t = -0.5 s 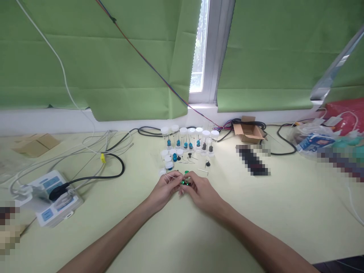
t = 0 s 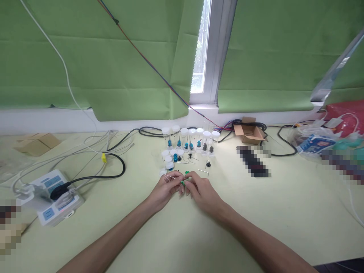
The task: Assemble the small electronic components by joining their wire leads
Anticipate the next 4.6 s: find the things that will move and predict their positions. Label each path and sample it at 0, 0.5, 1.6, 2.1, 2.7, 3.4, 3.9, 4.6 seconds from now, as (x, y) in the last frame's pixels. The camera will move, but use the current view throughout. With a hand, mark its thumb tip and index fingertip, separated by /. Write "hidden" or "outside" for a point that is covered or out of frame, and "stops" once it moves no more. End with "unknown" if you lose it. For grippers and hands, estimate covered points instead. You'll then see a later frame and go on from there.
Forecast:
left hand: (184, 176)/(185, 181) (184, 177)/(187, 180) (185, 178)/(190, 180) (185, 178)/(191, 181) (185, 177)/(188, 183) (186, 177)/(189, 185) (186, 180)/(188, 188) (187, 180)/(190, 188)
right hand: (186, 182)/(184, 184) (188, 178)/(185, 182) (190, 175)/(188, 180) (190, 174)/(188, 180) (188, 176)/(186, 181) (188, 177)/(187, 184) (184, 181)/(184, 183) (185, 180)/(184, 183)

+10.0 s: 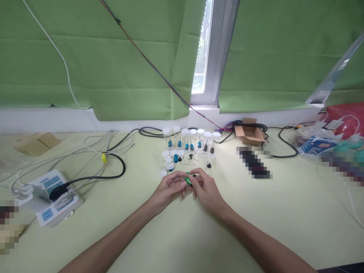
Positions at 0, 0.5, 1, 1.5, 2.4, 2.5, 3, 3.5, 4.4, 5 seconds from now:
green and black component with metal shaft: (188, 181) (188, 184) (186, 183) (184, 183) (184, 183) (185, 184) (189, 189) (188, 186) (193, 183) (188, 182)
left hand: (186, 183)/(189, 178) (187, 181)/(189, 183) (186, 178)/(186, 185) (183, 175)/(182, 177) (185, 177)/(187, 178) (185, 177)/(187, 179) (191, 186)/(193, 186) (190, 190)/(189, 177) (166, 165)/(143, 151) (174, 175)/(174, 168)
right hand: (190, 176)/(189, 177) (189, 178)/(187, 179) (190, 178)/(188, 179) (204, 169)/(201, 167) (197, 178)/(194, 179) (197, 178)/(194, 178) (198, 177)/(195, 178) (196, 166)/(193, 173) (194, 171)/(194, 179) (195, 172)/(192, 178)

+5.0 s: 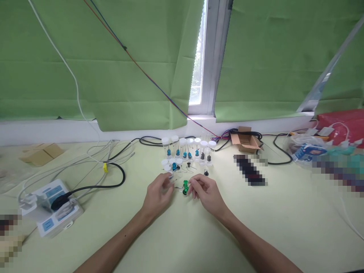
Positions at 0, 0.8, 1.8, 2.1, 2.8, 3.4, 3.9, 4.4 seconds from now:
green and black component with metal shaft: (185, 190) (194, 183) (192, 184) (192, 184) (192, 185) (191, 185) (186, 187) (183, 190)
clear plastic tube: (177, 190) (183, 193) stops
left hand: (172, 183)/(172, 176) (174, 194)/(182, 186) stops
right hand: (192, 180)/(189, 186) (204, 170)/(201, 177) (204, 169)/(202, 173) (204, 170)/(202, 173) (203, 169)/(202, 173) (203, 170)/(202, 175) (197, 175)/(196, 176) (196, 175)/(197, 178)

